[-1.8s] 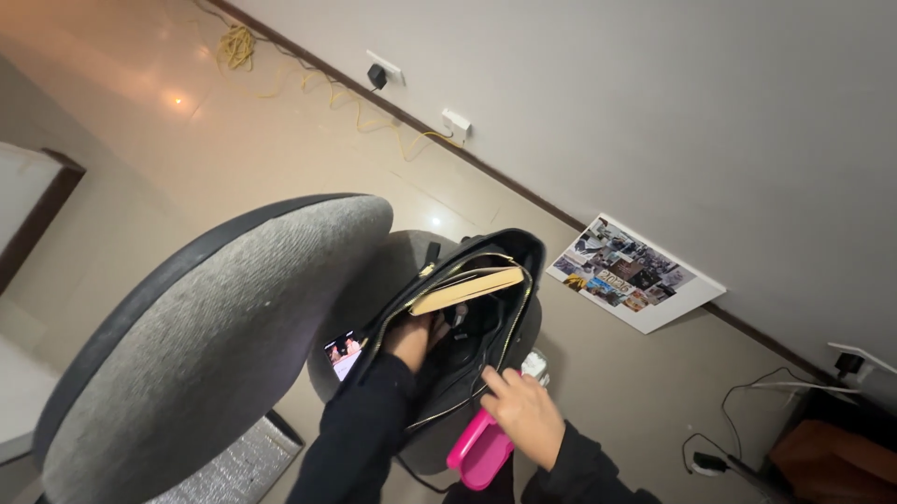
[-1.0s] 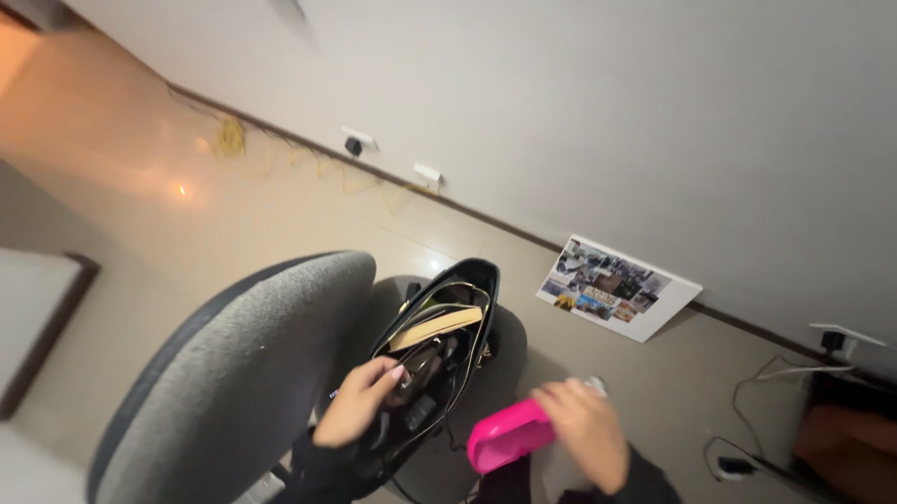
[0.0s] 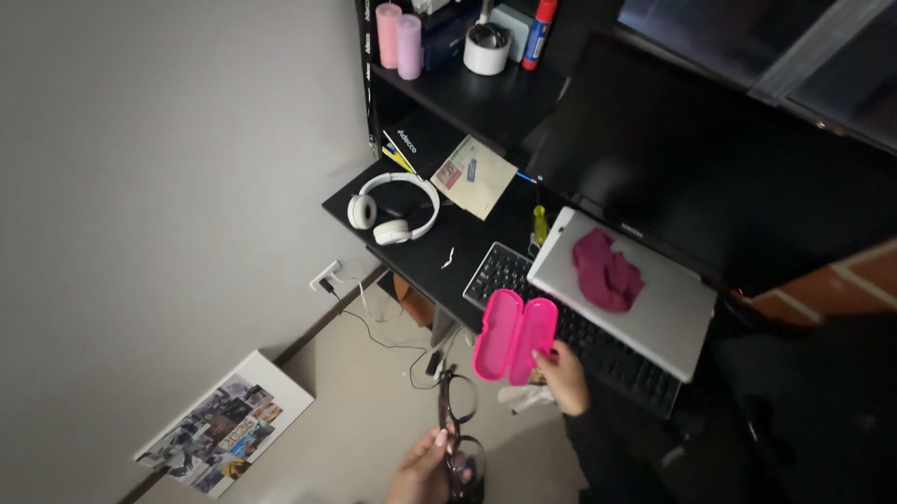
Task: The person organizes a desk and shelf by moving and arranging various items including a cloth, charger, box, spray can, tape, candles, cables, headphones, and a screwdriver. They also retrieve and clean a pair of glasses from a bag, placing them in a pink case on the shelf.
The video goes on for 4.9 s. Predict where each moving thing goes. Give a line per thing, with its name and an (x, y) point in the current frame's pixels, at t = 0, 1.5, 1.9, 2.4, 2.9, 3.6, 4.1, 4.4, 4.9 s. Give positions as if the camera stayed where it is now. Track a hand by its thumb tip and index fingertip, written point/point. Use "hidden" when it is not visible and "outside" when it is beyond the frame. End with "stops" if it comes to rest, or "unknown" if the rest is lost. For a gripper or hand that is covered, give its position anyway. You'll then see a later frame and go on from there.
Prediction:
pink glasses case: (514, 337) (602, 299) stops
dark-framed glasses: (458, 434) (569, 371) (565, 374) (553, 358) (542, 349) (555, 363) (582, 354) stops
white printed cleaning cloth: (527, 398) (591, 398) (585, 390) (591, 354) (597, 356) (578, 363) (589, 360) (584, 368) (593, 372)
left hand: (446, 437)/(454, 432) (558, 354)/(548, 365) (562, 361)/(565, 370) (541, 340)/(541, 353) (532, 331)/(533, 346) (545, 344)/(548, 355) (578, 366)/(575, 354) (588, 367)/(570, 382) (595, 374)/(586, 386)
right hand: (535, 352)/(540, 349) (590, 385)/(591, 365) (583, 366)/(572, 352) (619, 351)/(610, 356) (636, 335)/(624, 341) (579, 368)/(601, 335) (594, 366)/(621, 339) (591, 368)/(607, 343) (586, 372)/(597, 342)

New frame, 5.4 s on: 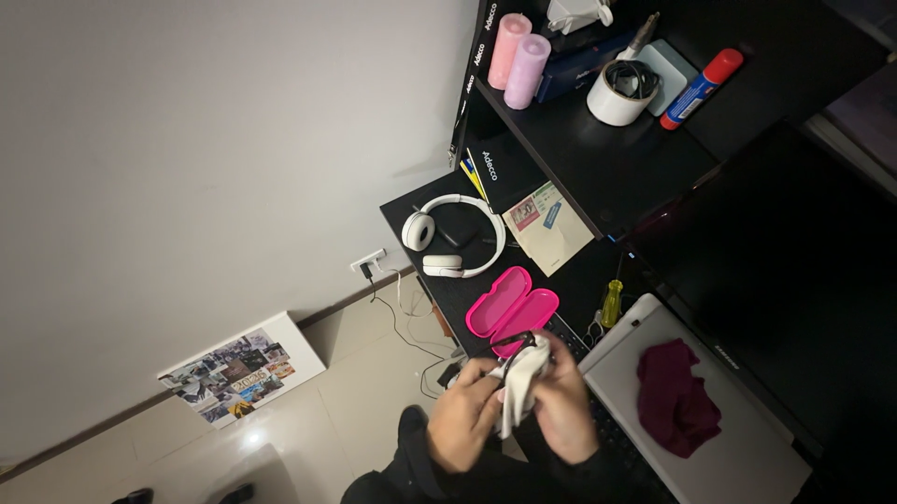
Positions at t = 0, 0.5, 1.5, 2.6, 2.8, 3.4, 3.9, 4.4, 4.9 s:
dark-framed glasses: (505, 372) (504, 372) (505, 376) (492, 364) (486, 361) (486, 364) (494, 367) (500, 371) (502, 377)
white printed cleaning cloth: (520, 384) (532, 382) (533, 375) (506, 396) (494, 404) (503, 400) stops
left hand: (503, 390)/(509, 390) (500, 388)/(502, 392) (500, 392)/(498, 398) (494, 375)/(509, 376) (485, 369)/(499, 372) (486, 370)/(502, 374) (491, 373)/(505, 380) (497, 379)/(510, 383) (503, 387)/(498, 388)
right hand: (516, 384)/(534, 333) (517, 386)/(534, 340) (531, 355)/(536, 317) (496, 383)/(505, 331) (482, 406)/(492, 341) (497, 385)/(518, 326) (494, 411)/(497, 349) stops

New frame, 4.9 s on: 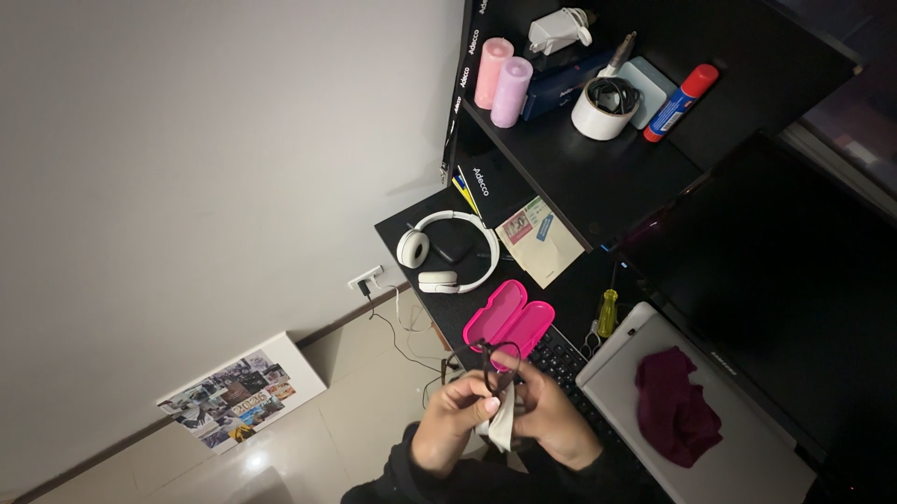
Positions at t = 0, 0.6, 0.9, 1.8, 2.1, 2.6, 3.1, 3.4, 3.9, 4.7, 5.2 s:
dark-framed glasses: (498, 391) (489, 387) (487, 386) (463, 361) (484, 361) (516, 359) (486, 375) (483, 367) (487, 369) (489, 357) (489, 371)
white printed cleaning cloth: (500, 419) (506, 411) (506, 406) (539, 394) (549, 376) (543, 394) (530, 400) (526, 374) (510, 373) (494, 362) (524, 385)
left hand: (498, 401)/(493, 402) (488, 395)/(490, 400) (491, 395)/(496, 393) (459, 362)/(471, 359) (485, 362)/(496, 371) (505, 380)/(506, 371) (477, 387)/(478, 376) (477, 389)/(477, 384) (462, 389)/(488, 375) (516, 390)/(514, 373) (486, 392)/(507, 375)
right hand: (494, 430)/(494, 357) (498, 415)/(501, 353) (497, 411)/(502, 345) (543, 398)/(549, 349) (543, 389)/(552, 366) (540, 396)/(569, 389) (567, 405)/(580, 399) (539, 372)/(538, 361) (529, 362)/(533, 348) (538, 364)/(543, 356) (530, 369)/(533, 360)

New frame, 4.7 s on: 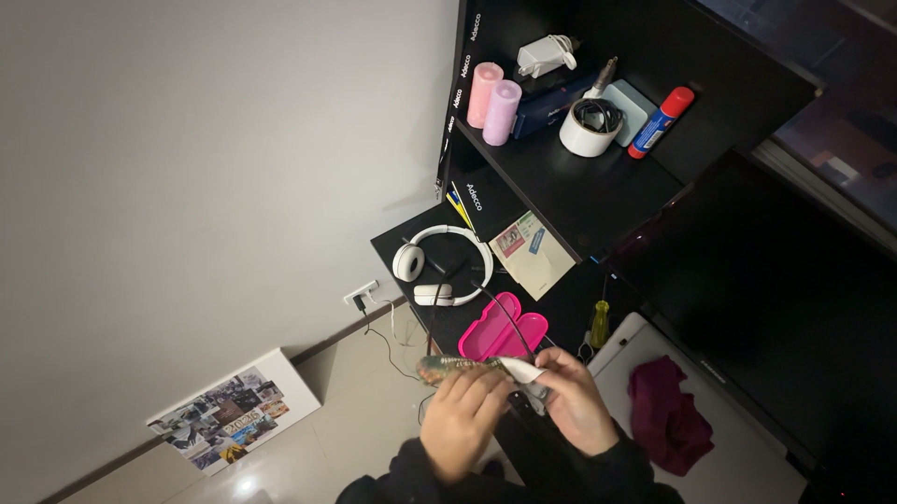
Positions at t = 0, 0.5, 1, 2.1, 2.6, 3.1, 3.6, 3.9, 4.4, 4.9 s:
dark-framed glasses: (485, 368) (485, 382) (491, 395) (495, 396) (497, 397) (506, 401) (502, 402) (496, 400) (498, 394) (495, 387)
white printed cleaning cloth: (491, 372) (520, 395) (523, 411) (496, 387) (496, 389) (505, 396) (503, 393) (498, 392) (501, 386) (497, 379)
left hand: (513, 399)/(510, 382) (483, 404)/(503, 386) (496, 417)/(519, 396) (494, 390)/(491, 363) (494, 393)/(486, 357) (489, 389)/(504, 382) (494, 396)/(484, 380) (490, 399)/(489, 382) (494, 388)/(492, 368) (491, 385)/(496, 368)
right hand: (533, 375)/(539, 367) (526, 379)/(529, 371) (516, 372)/(511, 367) (503, 404)/(510, 367) (490, 429)/(505, 364) (505, 432)/(502, 373) (498, 432)/(505, 374) (504, 424)/(520, 348) (494, 408)/(486, 381) (493, 396)/(490, 376)

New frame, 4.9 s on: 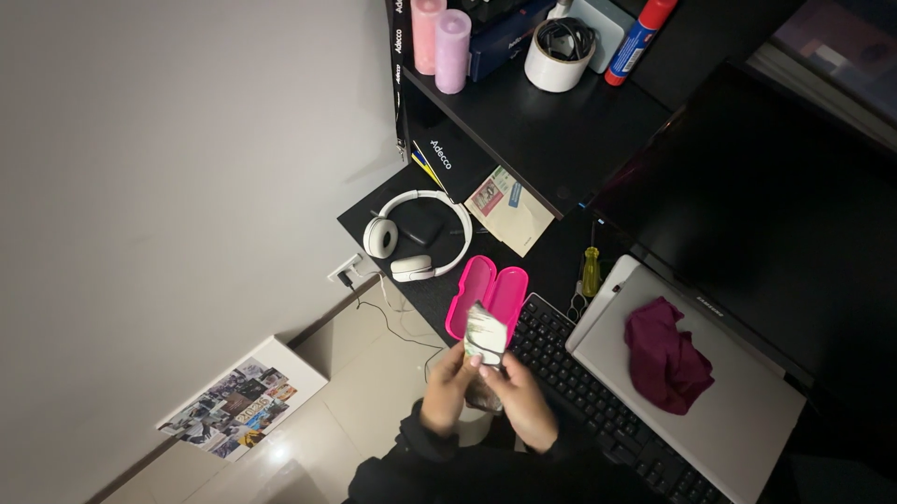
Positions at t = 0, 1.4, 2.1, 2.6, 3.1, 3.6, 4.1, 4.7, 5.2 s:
pink glasses case: (486, 297) (487, 306) (463, 308) (455, 308) (460, 316) (458, 328) (453, 331) (464, 289) (558, 172)
dark-framed glasses: (484, 357) (431, 348) (473, 328) (474, 329) (466, 332) hidden hidden hidden hidden
white printed cleaning cloth: (485, 349) (430, 343) (480, 330) (482, 329) (476, 330) hidden hidden hidden hidden
left hand: (479, 356)/(484, 336) (422, 344)/(418, 331) (465, 330)/(472, 320) (472, 327)/(480, 315) (453, 344)/(451, 334) (443, 341)/(418, 325) (433, 333)/(419, 324) (442, 291)/(431, 274) (538, 235)/(516, 197)
right hand: (482, 368)/(478, 345) (499, 327)/(524, 321) (488, 288)/(474, 279) (475, 289)/(459, 284) (479, 303)/(465, 289) (477, 344)/(467, 332) (481, 344)/(460, 314) (501, 298)/(486, 260) (579, 190)/(559, 168)

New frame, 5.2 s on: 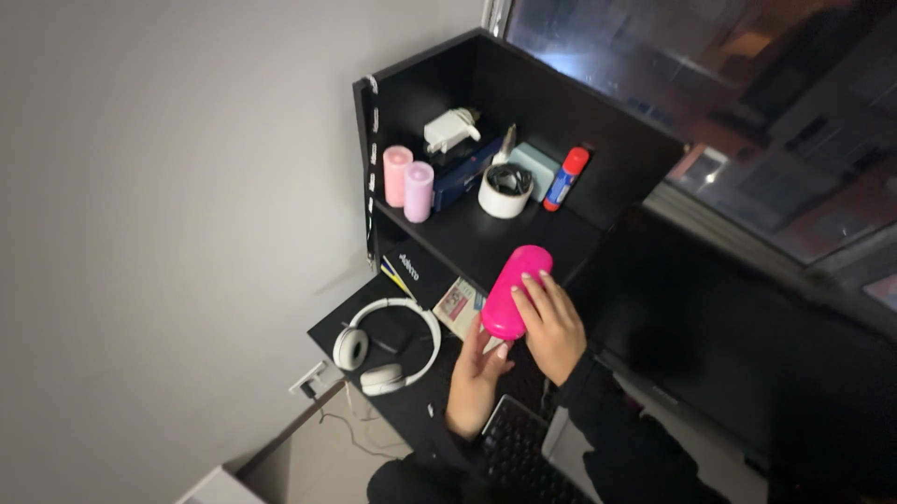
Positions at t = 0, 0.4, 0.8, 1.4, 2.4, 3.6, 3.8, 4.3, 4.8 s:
pink glasses case: (516, 291) (551, 246) (555, 233) stops
yellow-handled screwdriver: (556, 369) (556, 369) (556, 369) (556, 351) (519, 382) (470, 198) (470, 190) (462, 200) (462, 200)
left hand: (504, 350)/(480, 313) (496, 353)/(484, 328) (466, 394)/(464, 378) (473, 438)/(474, 427) (451, 415)/(451, 405) (430, 373)/(432, 366) (431, 378)/(435, 367) (439, 384)/(442, 376) (445, 412)/(449, 400)
right hand: (535, 308)/(516, 290) (554, 279)/(541, 237) (570, 338)/(565, 314) (555, 369)/(547, 359) (526, 407)/(523, 381) (436, 225)/(444, 217) (438, 219)/(447, 210) (464, 280)/(465, 263) (466, 362)/(452, 340)

